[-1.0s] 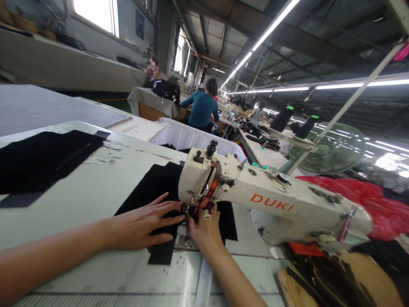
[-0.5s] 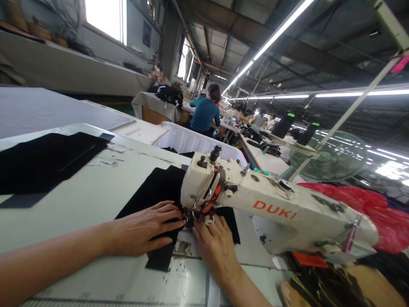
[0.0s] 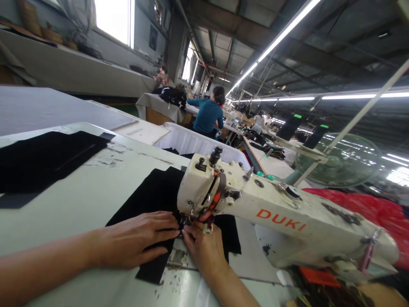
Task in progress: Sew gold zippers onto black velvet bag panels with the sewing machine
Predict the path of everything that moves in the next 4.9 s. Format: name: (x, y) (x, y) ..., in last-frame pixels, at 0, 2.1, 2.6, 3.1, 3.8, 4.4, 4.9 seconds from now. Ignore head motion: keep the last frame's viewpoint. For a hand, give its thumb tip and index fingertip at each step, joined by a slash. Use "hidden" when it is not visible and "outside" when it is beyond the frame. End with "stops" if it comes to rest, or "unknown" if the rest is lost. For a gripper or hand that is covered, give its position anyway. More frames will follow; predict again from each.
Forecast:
joined black velvet panels with gold zipper: (169, 207) hidden hidden (103, 306) outside outside (107, 230)

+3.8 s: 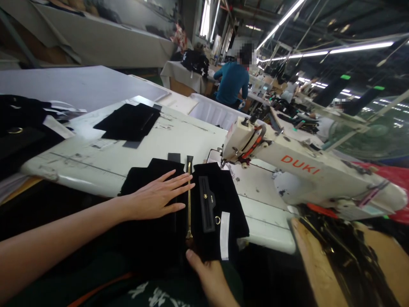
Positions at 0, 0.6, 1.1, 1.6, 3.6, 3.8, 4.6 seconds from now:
joined black velvet panels with gold zipper: (189, 213) (188, 214) (181, 164) (174, 203) (175, 187) (182, 201) (179, 211)
left hand: (184, 207)/(196, 186) (184, 212)/(197, 186) (175, 163)/(186, 147) (143, 220)/(179, 179) (168, 203)/(182, 188) (172, 222)/(183, 186) (175, 216)/(183, 188)
right hand: (190, 248)/(190, 237) (197, 236)/(192, 229) unknown

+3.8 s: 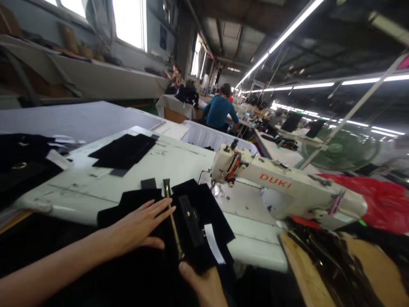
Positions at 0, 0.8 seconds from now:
joined black velvet panels with gold zipper: (173, 227) (170, 238)

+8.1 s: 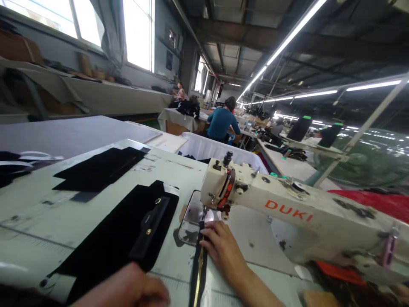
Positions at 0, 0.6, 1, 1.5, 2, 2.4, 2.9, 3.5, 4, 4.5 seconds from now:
black velvet panel with leather pocket and white label: (121, 239) (160, 245) (168, 240) (169, 235) (170, 234) (172, 234) (175, 226) stops
gold zipper on black tape: (200, 264) (200, 259) (201, 261) (201, 258) (201, 258) (201, 254) (201, 247) stops
left hand: (172, 260)/(172, 266) (188, 207)/(185, 206) (191, 248)/(200, 229) (189, 256)/(204, 229) (187, 257)/(204, 227) (183, 256)/(206, 226) (186, 246)/(206, 219) stops
right hand: (202, 243)/(200, 232) (205, 251)/(199, 235) (203, 251)/(200, 235) (202, 250)/(199, 234) (200, 250)/(198, 234) (205, 245)/(203, 227) (204, 237)/(204, 221) (204, 236)/(203, 219) (205, 235)/(203, 220) (208, 238)/(204, 221)

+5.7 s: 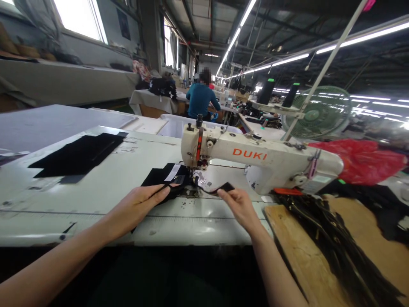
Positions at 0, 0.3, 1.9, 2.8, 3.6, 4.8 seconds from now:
black velvet panel with leather pocket and white label: (160, 188) (157, 199) hidden (161, 186) (162, 184) (166, 172)
gold zipper on black tape: (208, 189) (192, 206) (193, 206) (191, 198) (193, 195) (191, 179)
left hand: (173, 189)/(178, 188) (167, 224)/(185, 209) unknown
right hand: (219, 192)/(214, 198) (191, 236)/(182, 227) (201, 191)/(187, 183) (202, 185)/(198, 182) (198, 171)/(201, 169) (198, 192)/(190, 183)

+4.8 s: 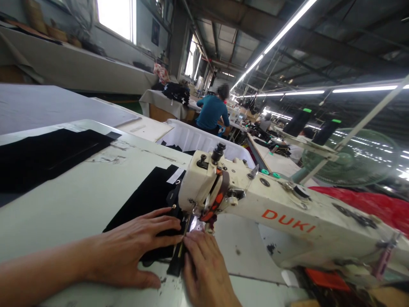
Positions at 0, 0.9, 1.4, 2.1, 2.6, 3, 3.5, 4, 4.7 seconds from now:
plain black velvet panel: (46, 157) (46, 157) (46, 157) (36, 154) (29, 267) (121, 268) (125, 260) (129, 248) (128, 244)
black velvet panel with leather pocket and white label: (148, 213) (156, 198) (134, 270) (214, 270) (212, 300) (215, 296) (218, 275) (221, 263) (218, 261)
gold zipper on black tape: (185, 230) (183, 224) (157, 221) (174, 265) (164, 291) (172, 291) (176, 273) (178, 261) (178, 259)
left hand: (157, 288)/(188, 240) (169, 237)/(183, 215) (136, 215)/(134, 214) (70, 168)/(58, 167) (79, 238)/(70, 254) (152, 303)/(163, 283) (160, 279)/(186, 241) (157, 286)/(181, 245) (150, 287)/(178, 243)
right hand: (191, 256)/(181, 239) (195, 248)/(185, 234) (174, 261)/(162, 248) (182, 283)/(175, 261) (174, 299)/(172, 270) outside/(172, 276) (194, 266)/(182, 239) (188, 267)/(182, 241) (189, 264)/(182, 240)

